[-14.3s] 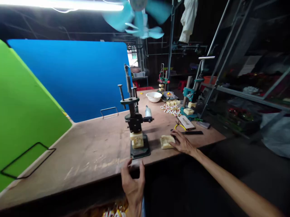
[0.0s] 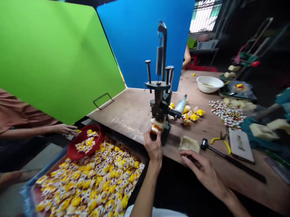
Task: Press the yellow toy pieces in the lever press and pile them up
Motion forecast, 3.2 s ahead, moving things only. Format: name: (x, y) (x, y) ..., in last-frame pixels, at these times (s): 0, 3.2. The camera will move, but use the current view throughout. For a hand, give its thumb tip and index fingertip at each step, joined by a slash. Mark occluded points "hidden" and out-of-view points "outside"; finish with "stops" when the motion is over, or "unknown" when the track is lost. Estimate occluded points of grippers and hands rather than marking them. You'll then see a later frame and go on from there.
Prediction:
red plastic basket: (85, 142) (105, 140)
left hand: (159, 133)/(153, 129) (55, 172)/(82, 162)
right hand: (184, 159)/(179, 155) (130, 143)/(130, 141)

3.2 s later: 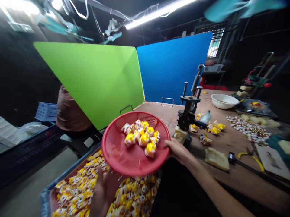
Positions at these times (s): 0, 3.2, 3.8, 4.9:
red plastic basket: (135, 143) (104, 151) stops
yellow and white toy piece: hidden (210, 136) (175, 145) (177, 136)
right hand: (161, 146)/(161, 145) (207, 137)/(211, 137) (191, 152)/(187, 144) (221, 76)/(216, 92)

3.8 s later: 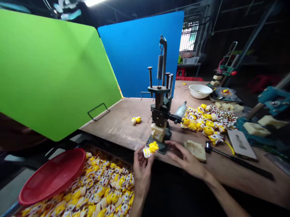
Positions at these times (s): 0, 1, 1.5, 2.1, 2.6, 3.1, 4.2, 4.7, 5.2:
press lever with pale grip: (180, 111) (183, 109) (185, 112) (188, 110) (188, 113) stops
yellow and white toy piece: (151, 149) (156, 136) (157, 137) (160, 135) (145, 141) (127, 124) (127, 124) (127, 124) hidden
yellow and white toy piece: hidden hidden hidden hidden hidden (168, 147) (156, 142) (151, 139) (125, 125)
left hand: (155, 153)/(149, 146) (162, 136)/(151, 131) (165, 139)/(151, 131) (164, 139)/(157, 134) (147, 140)/(140, 138) (152, 148)/(146, 137) unknown
right hand: (170, 154)/(166, 143) (194, 60)/(191, 81) (187, 64)/(188, 88) (207, 81)/(194, 98) (188, 119)/(188, 117) (171, 142)/(170, 142) unknown

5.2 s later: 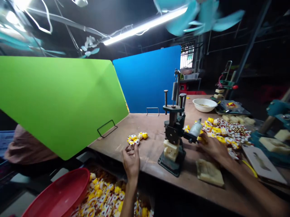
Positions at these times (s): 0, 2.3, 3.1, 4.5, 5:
yellow and white toy piece: (203, 139) (140, 145) stops
yellow and white toy piece: hidden hidden (168, 155) (150, 160) (147, 141)
left hand: (138, 145)/(132, 146) (151, 161)/(141, 155) (173, 163)/(166, 155) (154, 156)/(146, 155) (155, 156)/(149, 153)

